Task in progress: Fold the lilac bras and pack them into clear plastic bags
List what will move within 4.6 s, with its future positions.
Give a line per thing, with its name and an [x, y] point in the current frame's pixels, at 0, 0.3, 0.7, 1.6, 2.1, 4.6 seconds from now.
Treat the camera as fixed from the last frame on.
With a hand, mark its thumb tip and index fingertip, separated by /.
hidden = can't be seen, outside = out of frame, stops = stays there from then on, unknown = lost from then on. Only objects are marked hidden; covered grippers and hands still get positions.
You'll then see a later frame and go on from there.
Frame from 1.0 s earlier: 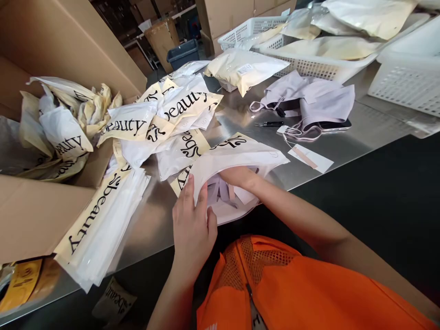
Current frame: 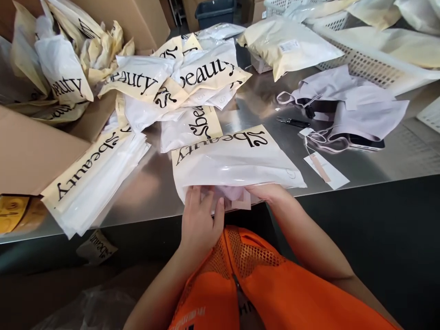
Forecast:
clear and cream beauty bag: [232, 165] [232, 167] [229, 170] [234, 174] [236, 173] [90, 220]
lilac bra: [232, 194] [232, 200] [230, 208] [230, 213] [234, 214] [379, 90]
left hand: [220, 200]/[218, 190] [214, 197]/[218, 207] [227, 199]/[225, 202] [225, 212]/[225, 218] [228, 213]/[227, 219] [60, 194]/[56, 198]

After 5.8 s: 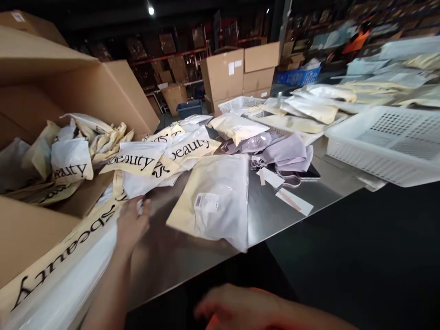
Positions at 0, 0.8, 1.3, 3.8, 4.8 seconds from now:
clear and cream beauty bag with barcode label: [213, 200] [217, 197] [203, 213] [212, 230] [215, 234]
lilac bra: [220, 204] [223, 201] [208, 218] [235, 219] [225, 230]
left hand: [147, 202]/[143, 197] [236, 272]/[238, 275] [249, 237]/[255, 255] [215, 281]/[208, 271] [191, 247]/[196, 243]
right hand: [210, 320]/[203, 306] [265, 181]/[264, 183] unknown

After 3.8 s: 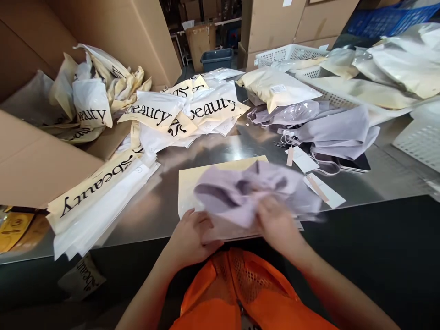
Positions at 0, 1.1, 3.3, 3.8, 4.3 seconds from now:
lilac bra: [251, 192] [238, 201] [254, 208] [223, 186] [229, 194]
left hand: [219, 239]/[214, 230] [200, 207]/[206, 205] [185, 184]/[182, 183] [75, 182]/[41, 196] [122, 184]/[111, 182]
right hand: [256, 208]/[248, 195] [284, 203]/[293, 206] outside unknown

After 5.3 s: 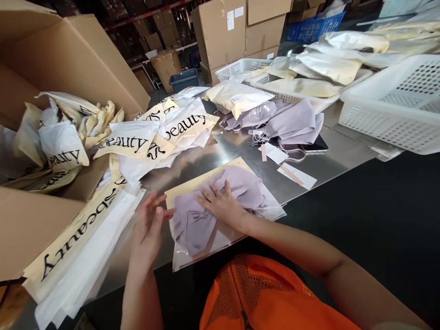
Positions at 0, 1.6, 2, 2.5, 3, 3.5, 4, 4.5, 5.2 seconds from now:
clear and cream beauty bag with barcode label: [220, 211] [217, 191] [207, 200] [224, 200] [218, 189] [216, 192] [216, 190] [209, 188] [207, 192]
lilac bra: [217, 206] [269, 242] [274, 253] [248, 219] [228, 193] [224, 198] [222, 196] [217, 191] [214, 198]
left hand: [160, 205]/[155, 192] [225, 215]/[231, 224] [223, 212]/[226, 226] [242, 231]/[241, 239] [208, 211]/[207, 219] [201, 216]/[202, 202] [189, 242]/[193, 225] [181, 241]/[188, 254] [201, 249]/[201, 266]
right hand: [211, 204]/[197, 198] [273, 242]/[263, 245] [269, 250]/[261, 257] unknown

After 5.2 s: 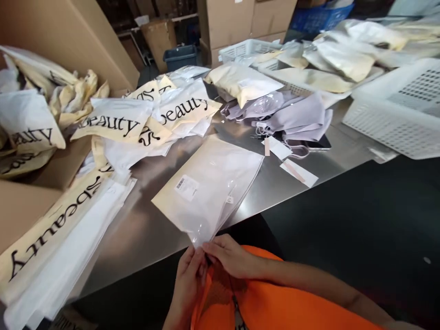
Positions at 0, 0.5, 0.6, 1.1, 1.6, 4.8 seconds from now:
clear and cream beauty bag with barcode label: [210, 186] [205, 197] [207, 194] [205, 193] [205, 193] hidden
lilac bra: [217, 192] [211, 203] [212, 199] [209, 196] [209, 196] hidden
left hand: [202, 247]/[200, 262] [151, 243]/[147, 259] [143, 235]/[139, 239] [203, 213]/[193, 194] [188, 213]/[151, 210] [141, 219]/[143, 220]
right hand: [202, 238]/[213, 263] [263, 198]/[276, 217] [267, 192]/[275, 198] [213, 199]/[211, 177] [212, 199]/[210, 177] [253, 167]/[250, 154]

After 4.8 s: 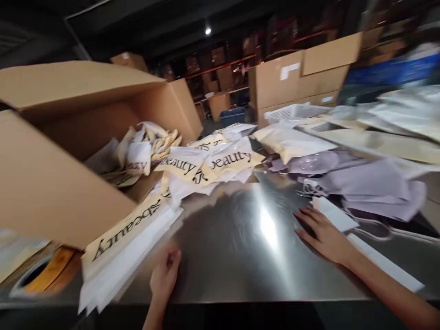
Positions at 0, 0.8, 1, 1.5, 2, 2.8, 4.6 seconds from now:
clear and cream beauty bag: [184, 164] [230, 229] [239, 242] [246, 248] [260, 252] [244, 260] [240, 267]
left hand: [177, 252]/[177, 253] [284, 275]/[272, 241] [269, 314]/[270, 298] [295, 319]/outside [207, 297]/[213, 307] [189, 311]/outside [228, 282]/[222, 266]

